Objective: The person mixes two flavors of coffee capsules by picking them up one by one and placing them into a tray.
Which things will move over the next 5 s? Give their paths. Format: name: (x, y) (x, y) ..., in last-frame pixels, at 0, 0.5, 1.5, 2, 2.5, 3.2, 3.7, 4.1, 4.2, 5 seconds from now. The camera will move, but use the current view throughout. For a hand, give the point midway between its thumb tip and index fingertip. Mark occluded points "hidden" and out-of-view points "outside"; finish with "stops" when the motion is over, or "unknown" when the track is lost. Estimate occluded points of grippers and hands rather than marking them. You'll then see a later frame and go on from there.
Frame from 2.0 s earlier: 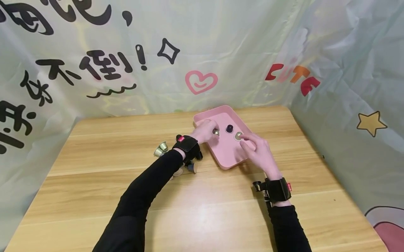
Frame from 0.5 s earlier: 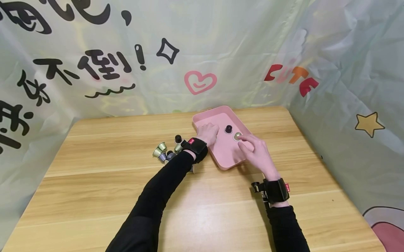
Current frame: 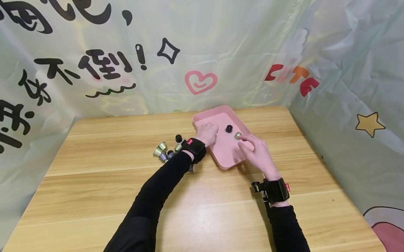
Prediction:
left hand: (218, 134) (220, 133) (188, 137) (175, 145) stops
right hand: (243, 141) (242, 141) (226, 146) (214, 149) (203, 156) (198, 162) (195, 169) stops

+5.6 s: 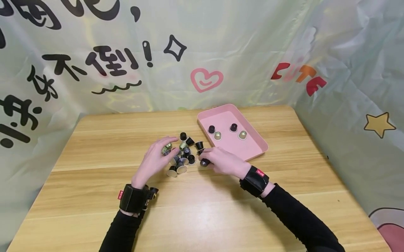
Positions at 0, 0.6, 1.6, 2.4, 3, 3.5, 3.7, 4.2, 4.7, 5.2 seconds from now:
blue-grey coffee capsule: (205, 162) (218, 135) (222, 123) stops
right hand: (207, 163) (219, 140) (225, 128) (228, 126) (226, 123) (227, 126) (227, 127) (231, 130) (223, 138) (210, 146)

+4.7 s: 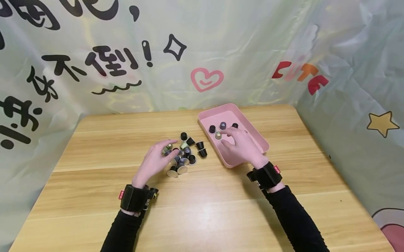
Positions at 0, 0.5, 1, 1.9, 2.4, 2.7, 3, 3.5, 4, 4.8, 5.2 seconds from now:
black coffee capsule: (203, 153) (203, 153) (203, 153) hidden hidden (199, 149) (203, 144) (227, 135) (249, 135) stops
right hand: (224, 137) (211, 146) (206, 153) (203, 153) (203, 153) (203, 152) (204, 147) (228, 138) (249, 136) (252, 140) (252, 140)

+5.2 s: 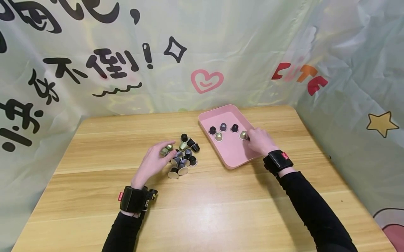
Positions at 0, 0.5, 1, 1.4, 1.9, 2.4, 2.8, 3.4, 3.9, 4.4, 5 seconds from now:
gold coffee capsule: (169, 148) (169, 148) (169, 148) (169, 148) (169, 148) (169, 144) (169, 141) (169, 140) (168, 133) (169, 128) (177, 126)
left hand: (178, 147) (178, 147) (169, 146) (166, 143) (175, 140) (176, 142) (177, 143) (175, 144) (173, 137) (175, 132) (184, 127)
right hand: (252, 141) (253, 143) (256, 133) (258, 130) (256, 130) stops

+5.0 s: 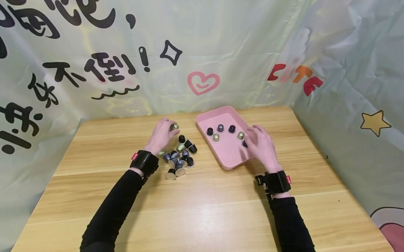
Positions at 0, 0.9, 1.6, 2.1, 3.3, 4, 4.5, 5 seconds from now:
gold coffee capsule: (174, 127) (196, 122) (200, 118) (203, 119) hidden (204, 125) stops
left hand: (181, 128) (205, 125) (207, 121) (209, 122) (209, 124) (203, 122) (188, 133) (172, 144)
right hand: (250, 133) (252, 133) (251, 133) (249, 133) (249, 133) (245, 133) (243, 134) (237, 137)

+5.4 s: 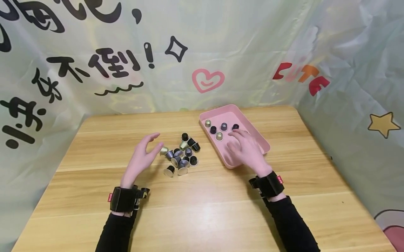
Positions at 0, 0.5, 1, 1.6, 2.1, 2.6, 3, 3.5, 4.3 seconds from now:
black coffee capsule: (193, 160) (193, 160) (193, 160) (193, 160) (192, 161) (192, 161) (194, 159) (204, 150) (227, 138)
right hand: (231, 139) (210, 150) (200, 155) (198, 162) (195, 163) (194, 164) (196, 163) (204, 152) (228, 139)

